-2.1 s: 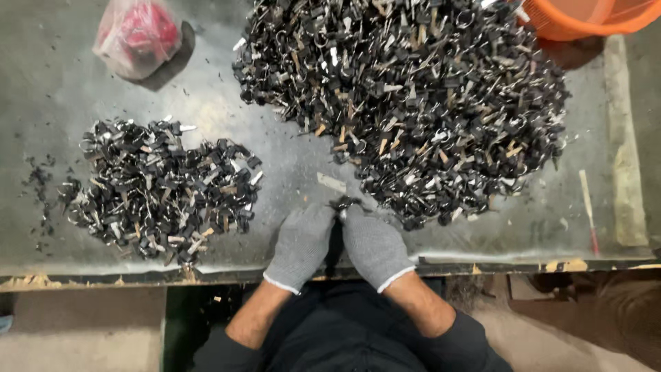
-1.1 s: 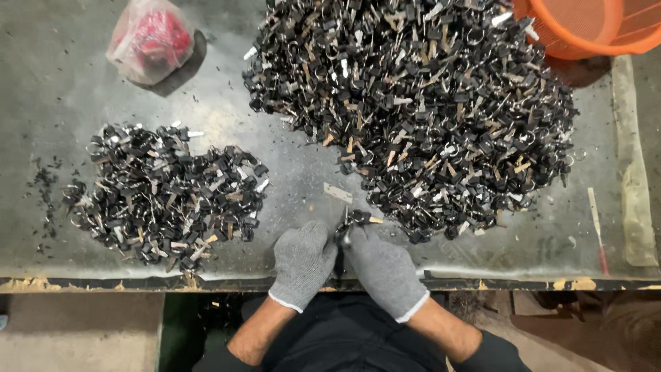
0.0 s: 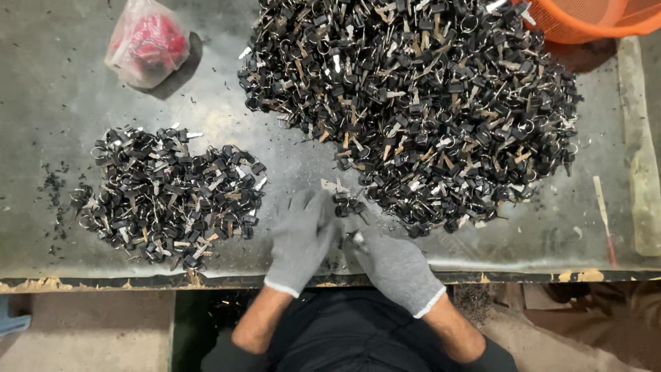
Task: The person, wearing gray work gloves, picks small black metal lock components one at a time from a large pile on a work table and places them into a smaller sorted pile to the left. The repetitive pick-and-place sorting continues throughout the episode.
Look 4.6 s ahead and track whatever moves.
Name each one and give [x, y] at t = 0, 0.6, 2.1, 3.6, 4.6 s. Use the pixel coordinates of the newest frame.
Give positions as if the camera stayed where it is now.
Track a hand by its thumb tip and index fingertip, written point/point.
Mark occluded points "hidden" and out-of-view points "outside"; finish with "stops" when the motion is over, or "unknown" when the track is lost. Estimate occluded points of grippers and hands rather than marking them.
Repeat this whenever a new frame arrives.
small metal trimming blade: [356, 238] [352, 235] [348, 216] [342, 230] [354, 227]
left hand: [333, 222]/[326, 196] [335, 214]/[332, 188] [331, 227]/[332, 215] [335, 236]/[328, 239] [332, 232]/[335, 218]
right hand: [362, 253]/[367, 230] [352, 250]/[361, 223] [349, 230]/[355, 199] [344, 239]/[354, 218] [352, 241]/[361, 231]

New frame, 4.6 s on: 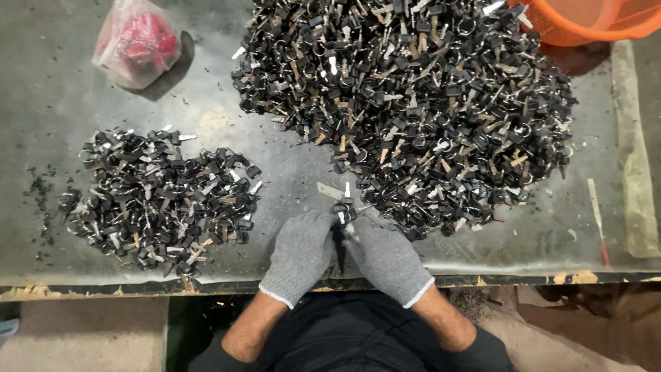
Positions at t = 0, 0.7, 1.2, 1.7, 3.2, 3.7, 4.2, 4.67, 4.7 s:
right hand: [348, 244]/[357, 234] [358, 235]/[359, 229] [352, 242]/[365, 236] [356, 241]/[362, 239] [358, 245]/[360, 221] [347, 241]/[357, 227] [357, 246]/[358, 232] [354, 249]/[363, 237] [354, 251]/[363, 238]

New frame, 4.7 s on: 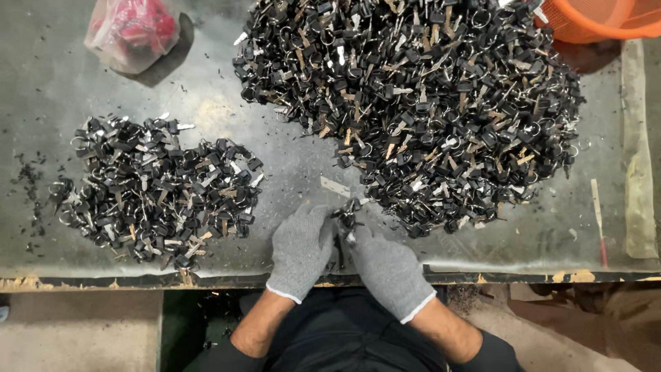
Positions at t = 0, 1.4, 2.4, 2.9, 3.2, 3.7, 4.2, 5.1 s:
bunch of black-headed keys: [347, 212] [340, 207] [254, 211] [254, 211] [254, 211] [254, 211] [254, 211] hidden
bunch of black-headed keys: hidden hidden [351, 167] [344, 194] [340, 208] [333, 207] [339, 208] [340, 206]
small metal trimming blade: [350, 237] [347, 221] [350, 226] [351, 229] [355, 222] [342, 215] [348, 225] [343, 216]
left hand: [331, 226]/[330, 210] [330, 232]/[333, 220] [353, 207]/[362, 190] [347, 230]/[356, 215] [334, 222]/[335, 187] [327, 226]/[326, 209] [332, 228]/[330, 216] [333, 226]/[331, 216]
right hand: [356, 246]/[364, 233] [352, 232]/[364, 221] [358, 252]/[363, 218] [357, 265]/[357, 246] [356, 240]/[366, 223] [340, 230]/[353, 190] [346, 238]/[360, 192] [352, 226]/[360, 193]

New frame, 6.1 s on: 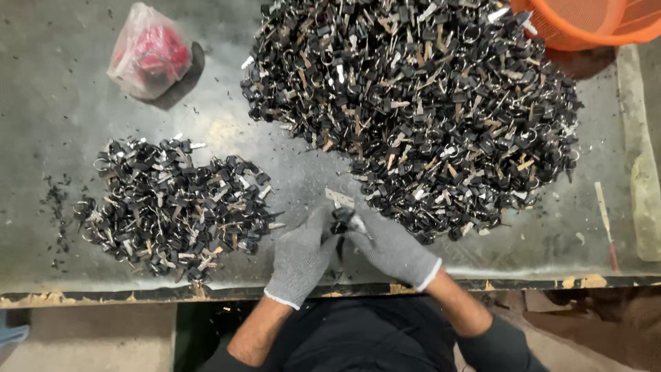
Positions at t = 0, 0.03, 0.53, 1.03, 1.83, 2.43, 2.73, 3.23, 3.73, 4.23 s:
bunch of black-headed keys: [342, 218] [343, 219] [344, 224] [343, 230] [348, 219] [348, 222] [348, 221] [339, 217] [339, 215] [347, 230]
small metal trimming blade: [356, 223] [360, 220] [348, 243] [353, 231] [354, 235] [350, 231] [351, 232] [353, 225] [352, 224] [350, 242]
left hand: [333, 238]/[331, 216] [334, 237]/[329, 215] [332, 239]/[336, 221] [330, 246]/[334, 227] [340, 219]/[343, 209] [331, 239]/[333, 225] [332, 244]/[337, 229] [329, 236]/[330, 212] [332, 239]/[331, 222] [335, 245]/[334, 241]
right hand: [350, 236]/[353, 217] [351, 234]/[354, 211] [363, 248]/[363, 238] [343, 247]/[352, 229] [357, 250]/[365, 221] [356, 238]/[367, 223] [359, 239]/[367, 232] [355, 240]/[360, 206] [353, 236]/[363, 200] [351, 248]/[360, 236]

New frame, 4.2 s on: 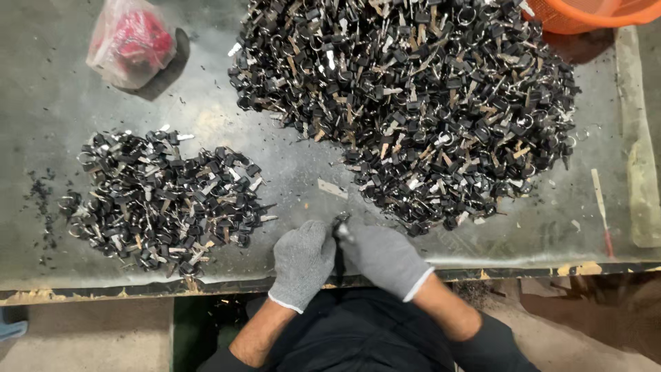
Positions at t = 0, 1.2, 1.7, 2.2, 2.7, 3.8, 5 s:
bunch of black-headed keys: [341, 221] [256, 176] [256, 176] [256, 176] [256, 176] [256, 176] hidden
small metal trimming blade: [344, 232] [362, 217] [346, 221] [348, 214] [357, 225] [345, 227] [351, 225]
left hand: [329, 236]/[328, 232] [347, 230]/[348, 208] [332, 231]/[334, 213] [334, 224]/[334, 216] [331, 229]/[331, 205] [330, 233]/[342, 215] [336, 236]/[329, 237]
right hand: [345, 239]/[354, 227] [369, 242]/[373, 229] [359, 231]/[363, 206] [362, 224]/[362, 203] [356, 235]/[357, 188] [350, 237]/[356, 201] [357, 238]/[361, 210]

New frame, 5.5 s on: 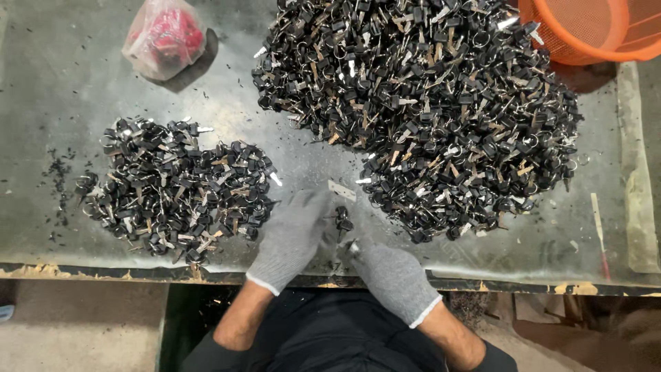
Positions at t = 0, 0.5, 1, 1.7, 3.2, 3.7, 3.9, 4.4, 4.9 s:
bunch of black-headed keys: [343, 219] [343, 211] [345, 209] [345, 206] [341, 214] [341, 213] [326, 210] hidden hidden
small metal trimming blade: [353, 247] [365, 234] [351, 224] [351, 220] [351, 223] [350, 222] [349, 222] [357, 228] [355, 246]
small pile of black-headed keys: [176, 189] [176, 189] [176, 189] [176, 189] [176, 189] [176, 189] [176, 189] [150, 182] [157, 182]
left hand: [325, 220]/[327, 195] [334, 227]/[331, 211] [333, 229]/[336, 217] [335, 231]/[339, 217] [336, 237]/[333, 233] [335, 231]/[335, 226] [324, 228]/[310, 228] [234, 162]/[230, 148] [361, 198]/[359, 188]
right hand: [353, 262]/[361, 222] [367, 248]/[373, 230] [349, 236]/[362, 189] [355, 232]/[360, 198] [350, 233]/[359, 209] [353, 232]/[363, 194] [351, 234]/[362, 214] [354, 244]/[365, 208] [359, 265]/[367, 226]

